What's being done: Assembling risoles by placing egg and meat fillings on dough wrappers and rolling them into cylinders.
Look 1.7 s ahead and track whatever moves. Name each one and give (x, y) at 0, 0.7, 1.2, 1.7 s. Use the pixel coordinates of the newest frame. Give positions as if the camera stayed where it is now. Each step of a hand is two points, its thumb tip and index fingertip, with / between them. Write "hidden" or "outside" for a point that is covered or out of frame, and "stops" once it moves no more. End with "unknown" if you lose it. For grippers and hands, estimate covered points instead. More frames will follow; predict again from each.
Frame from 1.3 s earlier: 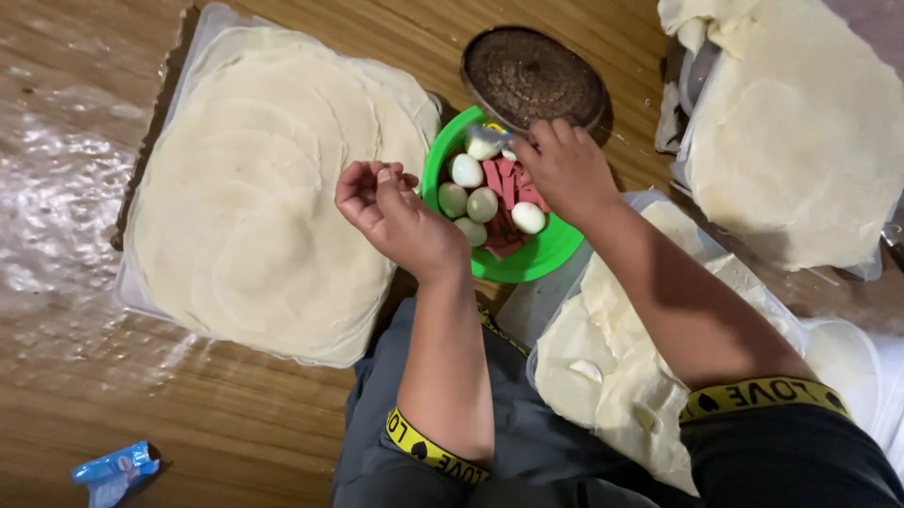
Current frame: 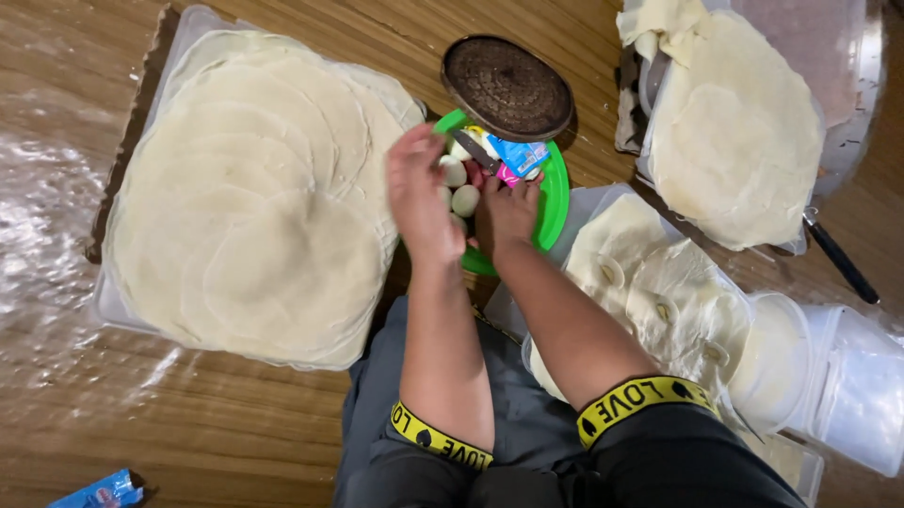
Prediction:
pink meat strips: hidden (531, 205) (649, 290) (669, 303)
left hand: (431, 139)/(432, 129) (421, 139)/(420, 134) (495, 142)/(494, 138) (595, 195)/(600, 188)
right hand: (496, 191)/(496, 186) (529, 221)/(537, 209) (656, 292)/(652, 273) (732, 362)/(738, 344)

